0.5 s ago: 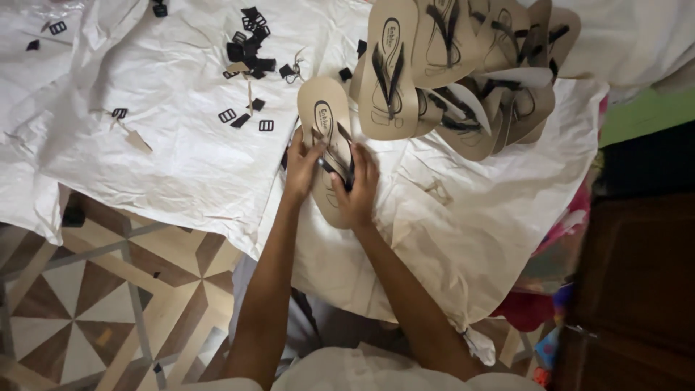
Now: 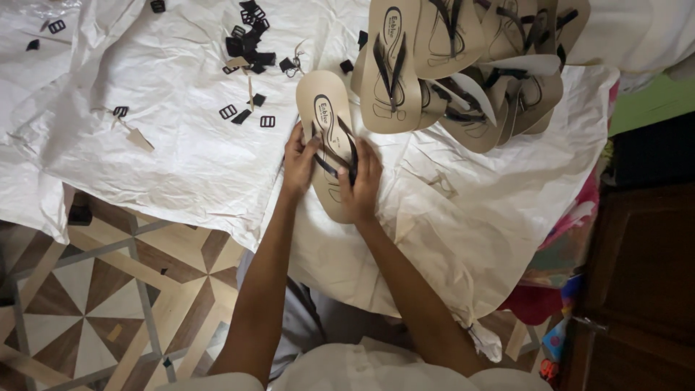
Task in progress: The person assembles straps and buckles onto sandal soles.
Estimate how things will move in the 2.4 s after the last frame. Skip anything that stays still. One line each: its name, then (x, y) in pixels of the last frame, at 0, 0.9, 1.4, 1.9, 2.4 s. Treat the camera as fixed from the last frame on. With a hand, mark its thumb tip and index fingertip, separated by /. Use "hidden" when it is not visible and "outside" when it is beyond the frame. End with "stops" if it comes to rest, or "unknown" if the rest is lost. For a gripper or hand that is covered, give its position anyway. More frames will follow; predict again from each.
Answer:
beige flip-flop with black straps: (331, 147) (334, 148) (336, 148) (335, 150) (365, 130)
left hand: (318, 136)/(315, 117) (334, 153)/(317, 118) (321, 144)/(315, 117) (317, 148)/(309, 118) (349, 106)/(353, 90)
right hand: (340, 168)/(359, 140) (353, 162)/(359, 140) (359, 151)/(362, 138) (371, 148)/(370, 143) (377, 147)/(376, 141)

